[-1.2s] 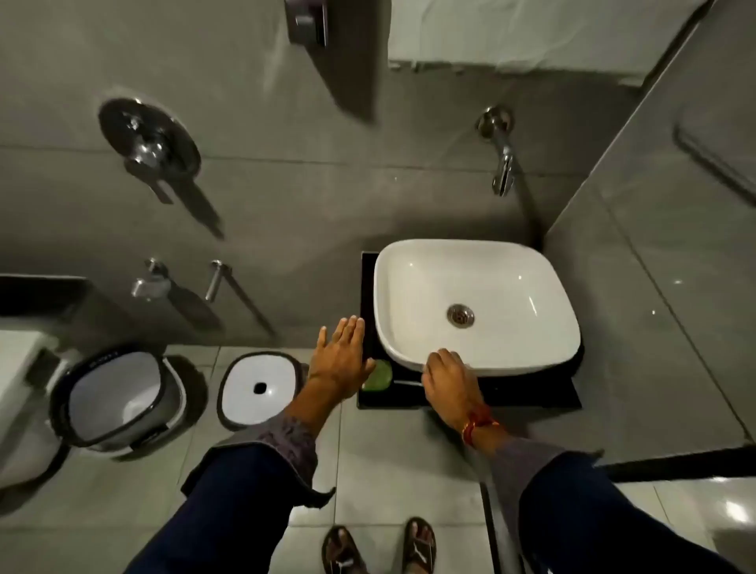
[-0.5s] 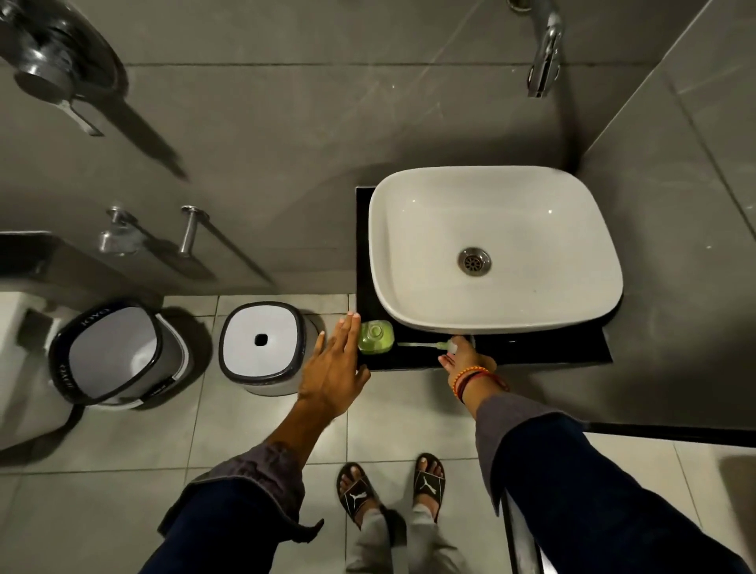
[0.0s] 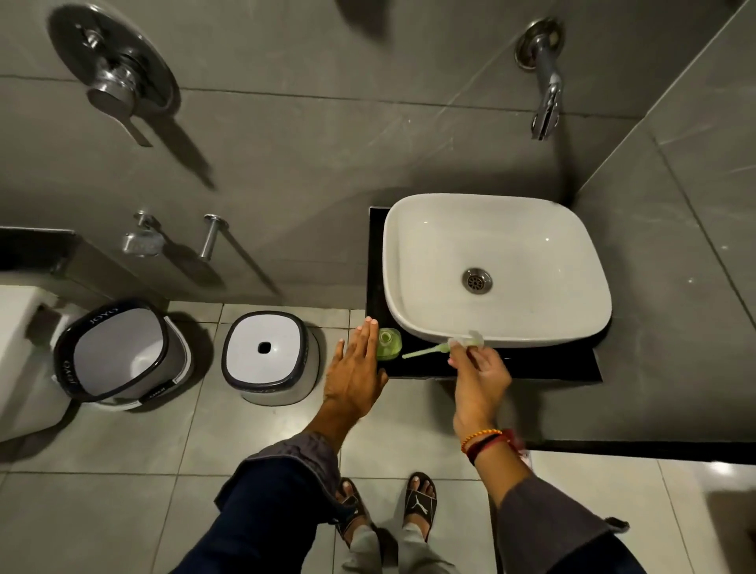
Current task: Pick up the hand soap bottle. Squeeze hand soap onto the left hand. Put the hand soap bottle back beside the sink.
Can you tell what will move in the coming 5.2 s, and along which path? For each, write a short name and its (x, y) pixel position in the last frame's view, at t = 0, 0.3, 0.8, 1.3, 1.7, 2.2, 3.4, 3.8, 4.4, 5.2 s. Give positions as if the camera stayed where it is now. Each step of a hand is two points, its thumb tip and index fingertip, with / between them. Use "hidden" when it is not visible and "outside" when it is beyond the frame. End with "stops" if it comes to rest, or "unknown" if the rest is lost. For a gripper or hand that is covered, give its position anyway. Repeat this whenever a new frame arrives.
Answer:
soap pump head with dip tube: (449, 347) (420, 319) (388, 337) (385, 334) (384, 331) (387, 331) stops
right hand: (454, 343)/(462, 343) (417, 320)/(433, 309) (381, 344)/(388, 333) (377, 338)/(385, 326) (377, 335)/(388, 324) (371, 334)/(395, 331) (377, 338)/(396, 325) (374, 343)/(389, 348) (387, 345)/(398, 328) (393, 343)/(401, 329)

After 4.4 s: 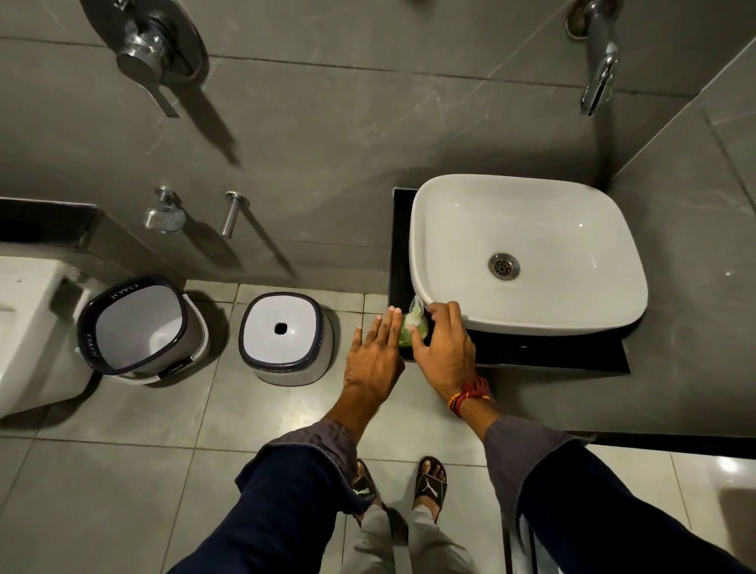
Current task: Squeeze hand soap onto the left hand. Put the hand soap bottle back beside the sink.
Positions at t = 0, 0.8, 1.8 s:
right hand: (415, 327)/(426, 310) (421, 324)/(430, 311) (415, 342)/(417, 328)

